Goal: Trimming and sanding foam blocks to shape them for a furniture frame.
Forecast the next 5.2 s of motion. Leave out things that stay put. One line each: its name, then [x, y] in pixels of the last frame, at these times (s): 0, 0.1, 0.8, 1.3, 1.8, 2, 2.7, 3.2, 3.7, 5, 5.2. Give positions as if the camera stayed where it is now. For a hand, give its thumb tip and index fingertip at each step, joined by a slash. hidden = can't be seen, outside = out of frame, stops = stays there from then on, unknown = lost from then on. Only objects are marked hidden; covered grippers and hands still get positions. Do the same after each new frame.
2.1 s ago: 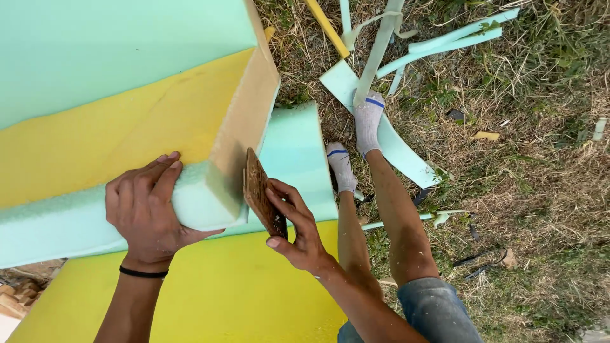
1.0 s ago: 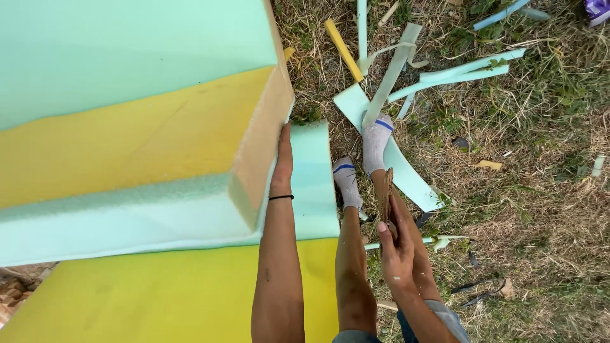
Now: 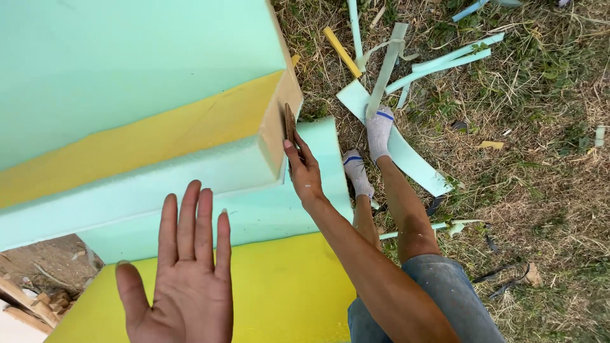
wooden sanding block: [290, 129] [288, 134] [288, 176] [283, 210] [281, 239] [289, 178] [324, 214] [382, 148] [300, 140] [65, 241] outside
left hand: [125, 255]/[178, 195] [103, 271]/[145, 212] [194, 188]/[250, 175] [185, 183]/[252, 181] [183, 183]/[249, 174] [186, 185]/[250, 179] [262, 189]/[282, 182] [286, 170]/[305, 159] [269, 210]/[275, 199] [183, 192]/[194, 208] [179, 182]/[194, 199]
right hand: [285, 142]/[292, 133] [284, 152]/[291, 138] [281, 205]/[291, 170] [284, 241]/[289, 193] [283, 262]/[288, 212] [283, 224]/[294, 180] [321, 251]/[332, 203] [370, 168]/[394, 140] [296, 145]/[306, 133] [79, 260]/[52, 221] [29, 255]/outside

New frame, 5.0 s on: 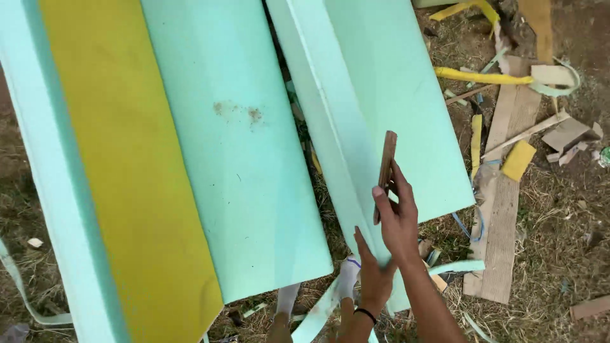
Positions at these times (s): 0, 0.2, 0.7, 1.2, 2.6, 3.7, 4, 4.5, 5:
wooden sanding block: [385, 174] [332, 61] [327, 100] [309, 25] [341, 141] [375, 227] [376, 215] [411, 338] [370, 213]
left hand: [403, 252]/[355, 227] [398, 239]/[355, 221] [389, 240]/[349, 222] [397, 237]/[355, 220] [400, 300]/[375, 278] [404, 327]/[383, 291] [403, 327]/[384, 289] [374, 291]/[366, 270] [378, 286]/[371, 266]
right hand: [377, 188]/[395, 163] [321, 81]/[337, 52] [318, 128]/[326, 97] [301, 50]/[309, 19] [330, 168]/[340, 139] [363, 254]/[372, 230] [361, 240]/[375, 215] outside/[405, 324] [358, 242]/[367, 218]

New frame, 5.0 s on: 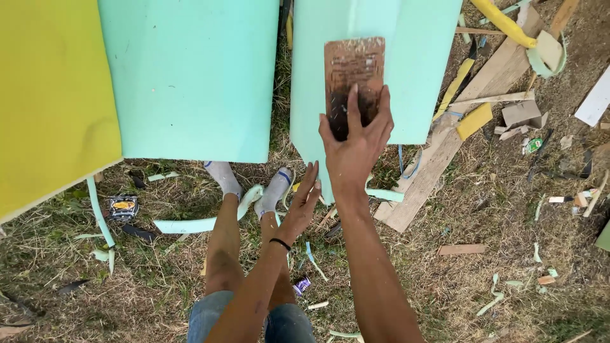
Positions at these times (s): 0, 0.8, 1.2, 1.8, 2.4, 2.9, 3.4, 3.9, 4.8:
wooden sanding block: [355, 88] [329, 253] [365, 274] outside [367, 296] [353, 270] [304, 199] [322, 201] [322, 211]
left hand: [317, 184]/[315, 163] [309, 166]/[317, 153] [381, 63]/[381, 12] [312, 280]/[322, 263] [329, 143]/[319, 118] [319, 213]/[310, 205] [372, 182]/[388, 153] [335, 194]/[372, 160] [326, 197]/[368, 153]
right hand: [321, 122]/[349, 92] [313, 270]/[347, 246] [343, 288]/[385, 276] outside [343, 312]/[378, 293] [344, 271]/[357, 268] [327, 203]/[309, 187] [327, 213]/[311, 197] [333, 219]/[315, 200]

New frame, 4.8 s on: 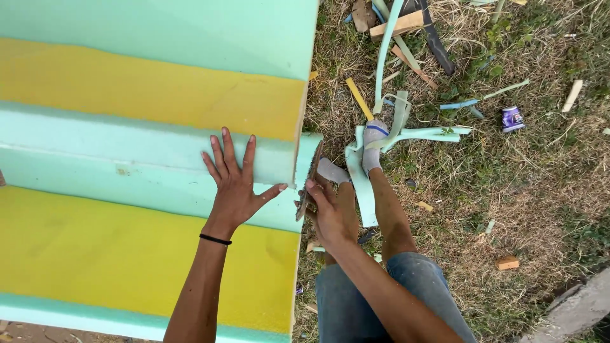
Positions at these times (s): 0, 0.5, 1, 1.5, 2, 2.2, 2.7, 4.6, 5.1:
wooden sanding block: [309, 183] [299, 187] [390, 240] [388, 180] [416, 160] [420, 161] [309, 152] hidden hidden
left hand: [286, 187]/[249, 136] [286, 184]/[248, 133] [286, 196]/[274, 193] [300, 188]/[317, 180] [332, 179]/[328, 176] [308, 168]/[314, 167] [238, 137]/[218, 117] [299, 165]/[272, 131] [243, 294]/[221, 300]
right hand: [309, 186]/[307, 176] [295, 202]/[302, 188] [391, 246]/[392, 229] [393, 186]/[392, 176] [426, 159]/[417, 160] [429, 162]/[423, 161] [308, 153]/[308, 148] unknown

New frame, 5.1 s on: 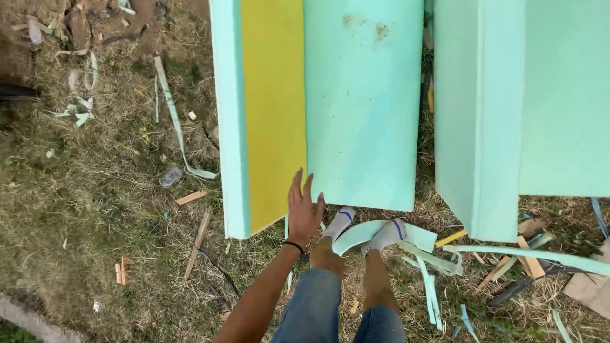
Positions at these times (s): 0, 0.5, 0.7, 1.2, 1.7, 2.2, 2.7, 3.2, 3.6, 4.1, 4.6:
wooden sanding block: hidden [438, 241] [313, 170] [200, 23] [196, 65] [199, 148] [201, 82] [201, 114] [208, 160] [200, 136] [211, 227]
left hand: [320, 198]/[309, 178] [242, 183]/[224, 168] [241, 196]/[227, 176] [220, 205]/[215, 185] [231, 204]/[234, 189] [224, 202]/[228, 186] [220, 215]/[225, 194] [219, 220]/[228, 201] [220, 235]/[219, 206] [225, 243]/[223, 215] [203, 171]/[207, 158]

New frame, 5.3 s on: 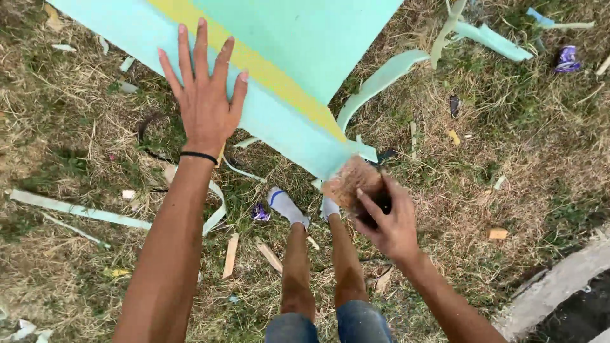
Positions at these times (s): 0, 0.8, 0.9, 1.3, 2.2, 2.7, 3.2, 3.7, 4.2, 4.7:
wooden sanding block: [357, 189] [462, 220] [459, 212] [388, 189] [310, 167] [318, 134] [312, 135] [318, 144] [317, 154] [326, 160]
left hand: [247, 73]/[235, 41] [373, 242]/[380, 221] [382, 284]/[399, 270] [277, 67]/[264, 26] [330, 106]/[319, 106] [184, 91]/[207, 86] [203, 91]/[208, 79] [328, 101]/[314, 100] [334, 100]/[321, 102] [339, 103]/[329, 104]
right hand: [353, 219]/[357, 191] [443, 228]/[464, 221] [448, 215]/[461, 209] [391, 191]/[383, 189] [315, 170]/[313, 164] [317, 136]/[313, 136] [310, 142]/[309, 141] [315, 147]/[317, 144] [315, 157]/[319, 151] [323, 169]/[327, 158]

